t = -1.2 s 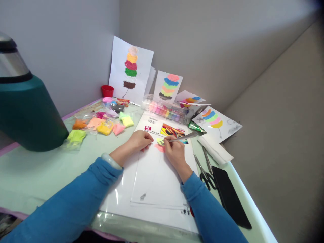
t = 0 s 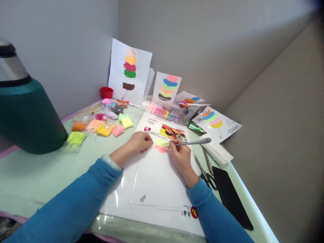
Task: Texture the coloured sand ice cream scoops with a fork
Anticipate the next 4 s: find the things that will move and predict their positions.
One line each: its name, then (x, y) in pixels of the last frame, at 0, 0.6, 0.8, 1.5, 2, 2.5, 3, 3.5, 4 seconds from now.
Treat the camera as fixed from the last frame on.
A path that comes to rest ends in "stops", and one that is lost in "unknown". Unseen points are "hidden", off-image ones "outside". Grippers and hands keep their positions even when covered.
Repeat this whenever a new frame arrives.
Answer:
metal fork: (186, 143) (180, 142) (180, 143) (179, 142) (181, 142) (182, 142) (183, 142) stops

